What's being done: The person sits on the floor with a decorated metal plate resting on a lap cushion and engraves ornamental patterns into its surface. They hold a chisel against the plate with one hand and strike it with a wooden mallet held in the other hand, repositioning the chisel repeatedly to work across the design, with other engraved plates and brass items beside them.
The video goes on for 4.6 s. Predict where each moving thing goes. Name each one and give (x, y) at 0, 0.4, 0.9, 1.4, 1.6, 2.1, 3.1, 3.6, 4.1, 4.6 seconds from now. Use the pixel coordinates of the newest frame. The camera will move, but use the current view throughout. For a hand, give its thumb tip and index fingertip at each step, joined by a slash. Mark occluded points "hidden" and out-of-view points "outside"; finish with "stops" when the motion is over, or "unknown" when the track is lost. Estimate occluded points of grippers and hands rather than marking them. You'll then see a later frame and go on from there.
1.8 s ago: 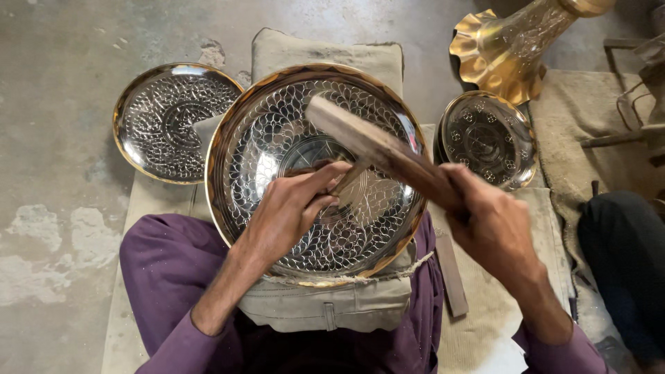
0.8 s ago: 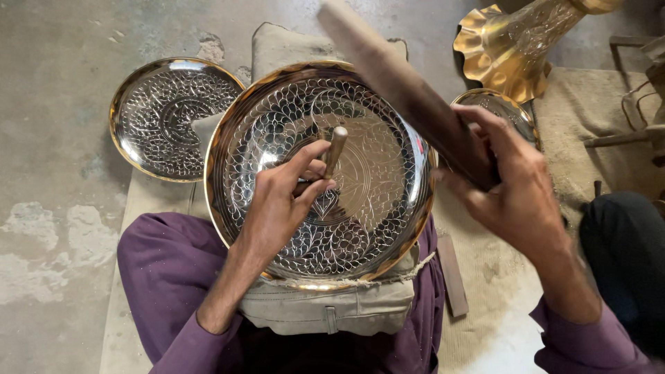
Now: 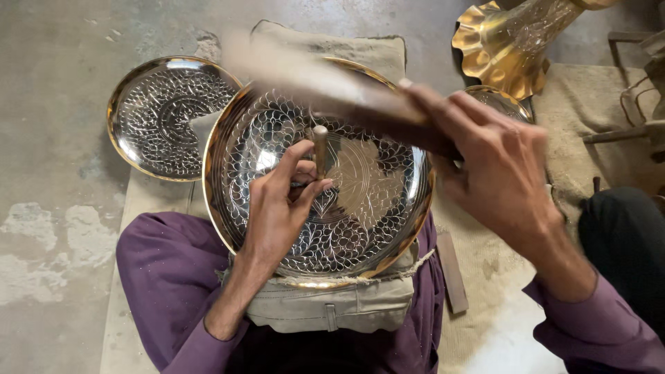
wooden mallet stick: (374, 106) (390, 133) (392, 128) (400, 121) (400, 127) (404, 138) (460, 110) (472, 74) (468, 110) (424, 121)
small metal chisel: (321, 156) (330, 161) (336, 159) (348, 159) (346, 160) (336, 159) (224, 203) (281, 163) (323, 137) (332, 139)
left hand: (327, 178)/(318, 144) (328, 178)/(329, 144) (330, 179)/(333, 143) (331, 183)/(345, 145) (332, 183)/(345, 146) (328, 181)/(336, 146) (242, 226)/(224, 192) (294, 190)/(280, 151) (326, 165)/(320, 121) (328, 165)/(331, 127)
right hand: (436, 143)/(419, 88) (457, 164)/(427, 111) (448, 161)/(439, 108) (448, 168)/(449, 120) (451, 170)/(450, 131) (456, 174)/(445, 141) (419, 164)/(439, 140) (421, 127)/(445, 104) (443, 184)/(471, 142) (446, 180)/(462, 122)

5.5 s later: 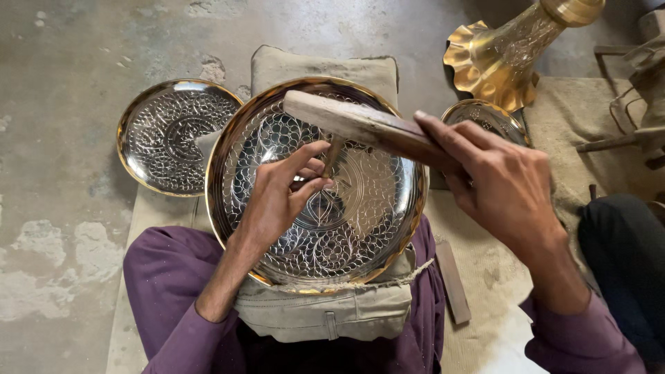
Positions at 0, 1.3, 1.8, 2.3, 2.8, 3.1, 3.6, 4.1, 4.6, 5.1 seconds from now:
wooden mallet stick: (390, 133) (407, 119) (460, 169) (484, 202) (437, 239) (428, 230) (441, 215) (431, 219) (459, 182) (414, 121)
small metal chisel: (331, 159) (339, 163) (349, 170) (366, 190) (369, 209) (371, 202) (370, 194) (372, 204) (358, 176) (336, 162)
left hand: (327, 180)/(331, 144) (329, 189)/(336, 153) (332, 195)/(346, 162) (332, 197)/(361, 184) (335, 212)/(362, 202) (340, 209)/(366, 203) (333, 202)/(366, 189) (335, 205)/(367, 196) (332, 197)/(356, 170) (323, 184)/(329, 154)
right hand: (445, 166)/(432, 110) (439, 175)/(439, 117) (446, 197)/(464, 149) (442, 236)/(454, 210) (426, 253)/(439, 237) (437, 250)/(453, 232) (440, 244)/(457, 223) (443, 246)/(458, 227) (452, 219)/(467, 194) (451, 165)/(454, 115)

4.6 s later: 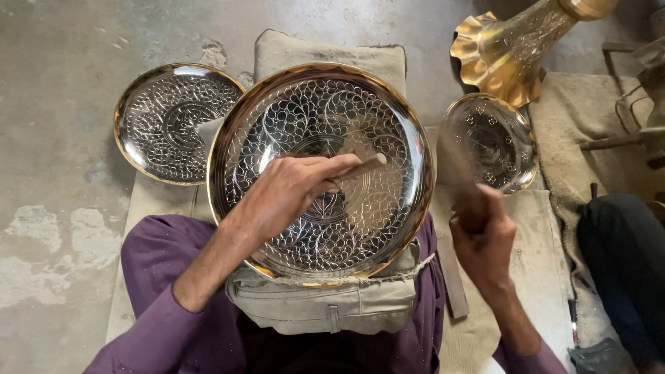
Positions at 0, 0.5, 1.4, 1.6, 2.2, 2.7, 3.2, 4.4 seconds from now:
wooden mallet stick: (462, 177) (422, 113) (388, 110) (379, 89) (408, 96) (426, 75) (426, 80) (408, 116)
small metal chisel: (362, 168) (339, 154) (306, 155) (305, 157) (333, 143) (338, 146) (343, 148) (325, 139)
left hand: (335, 189)/(360, 162) (325, 175)/(332, 145) (323, 177)/(308, 149) (322, 178)/(304, 148) (331, 166)/(331, 136) (333, 172)/(339, 135) (334, 171)/(343, 141) (327, 161)/(322, 130)
right hand: (454, 214)/(470, 190) (457, 160)/(463, 108) (442, 134)/(420, 82) (447, 127)/(423, 72) (463, 148)/(455, 85) (456, 147)/(459, 89) (452, 158)/(445, 107) (452, 166)/(451, 123)

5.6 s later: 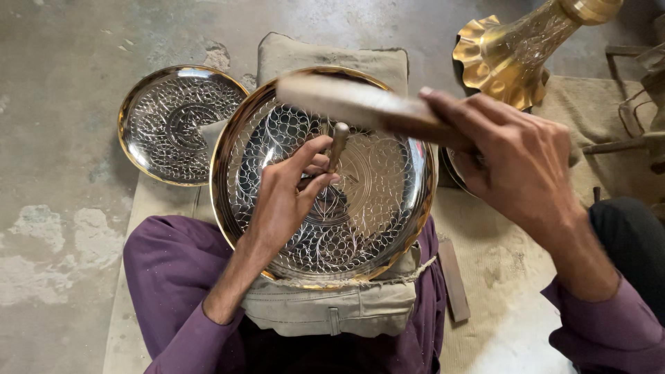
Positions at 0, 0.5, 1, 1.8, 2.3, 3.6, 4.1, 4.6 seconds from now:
wooden mallet stick: (410, 117) (417, 120) (417, 119) (389, 108) (408, 121) (430, 163) (431, 210) (452, 211)
small metal chisel: (336, 151) (334, 148) (331, 153) (312, 161) (326, 158) (366, 167) (379, 198) (381, 183)
left hand: (332, 172)/(334, 140) (332, 172)/(331, 142) (329, 174)/(329, 144) (327, 180)/(312, 157) (333, 179)/(322, 147) (347, 194)/(368, 163) (348, 204)/(381, 195) (353, 196)/(382, 179)
right hand: (453, 139)/(439, 94) (456, 140)/(432, 94) (456, 141)/(433, 97) (432, 128)/(412, 84) (449, 139)/(424, 96) (464, 198)/(470, 165) (442, 236)/(454, 219) (444, 239)/(454, 223)

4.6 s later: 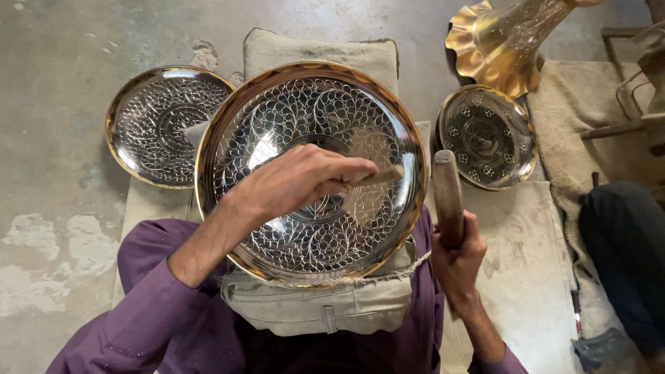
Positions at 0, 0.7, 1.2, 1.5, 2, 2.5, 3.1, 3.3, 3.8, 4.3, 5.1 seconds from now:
wooden mallet stick: (449, 203) (473, 227) (430, 182) (427, 157) (413, 112) (410, 121) (391, 69) (385, 98) (382, 133) (350, 209) (330, 203)
small metal chisel: (375, 178) (375, 197) (366, 173) (345, 153) (325, 144) (322, 147) (319, 148) (317, 148) (280, 178) (240, 184) (172, 194)
large engraved gold-rimmed plate: (312, 175) (312, 175) (312, 175) (312, 175) (312, 175) (312, 175) (312, 175) (312, 175) (312, 175) (303, 156) (285, 160)
left hand: (347, 192)/(376, 174) (338, 192)/(376, 185) (339, 187)/(367, 165) (326, 172)/(343, 145) (325, 168)/(322, 135) (323, 167)/(321, 138) (321, 168)/(315, 139) (323, 168)/(315, 140) (297, 184)/(286, 161) (105, 347)/(41, 332) (194, 229)/(165, 186)
right hand: (441, 231)/(451, 214) (436, 232)/(450, 213) (452, 214)/(461, 191) (466, 197)/(467, 166) (450, 166)/(451, 106) (442, 135)/(420, 88) (436, 123)/(423, 71) (435, 129)/(420, 77) (440, 177)/(435, 137) (341, 254)/(347, 235) (322, 257)/(327, 237)

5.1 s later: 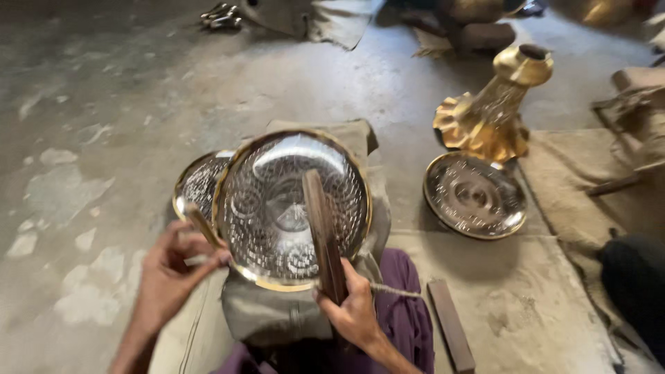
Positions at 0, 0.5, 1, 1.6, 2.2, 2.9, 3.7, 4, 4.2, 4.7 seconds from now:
wooden mallet stick: (325, 244) (420, 220) (431, 213) (403, 209) (385, 203) (366, 175) (368, 176) (344, 173) (358, 176) (360, 180)
small metal chisel: (206, 229) (216, 217) (256, 209) (318, 211) (325, 213) (317, 212) (301, 223) (296, 222) (299, 226) (304, 221)
large engraved gold-rimmed plate: (292, 210) (312, 225) (319, 227) (310, 221) stops
left hand: (217, 257)/(202, 222) (238, 224)/(220, 214) (270, 222)/(251, 199) (318, 229)/(317, 202) (319, 234)/(322, 203) (315, 230)/(312, 206) (309, 236)/(298, 212) (310, 240)/(294, 216) (311, 241)/(295, 214) (312, 240)/(301, 213)
right hand: (317, 292)/(322, 274) (396, 244)/(410, 235) (405, 248)/(423, 233) (396, 263)/(401, 240) (422, 230)/(402, 189) (406, 193)/(384, 152) (381, 182)/(347, 156) (375, 182)/(337, 150) (375, 183)/(339, 156) (383, 186)/(350, 157)

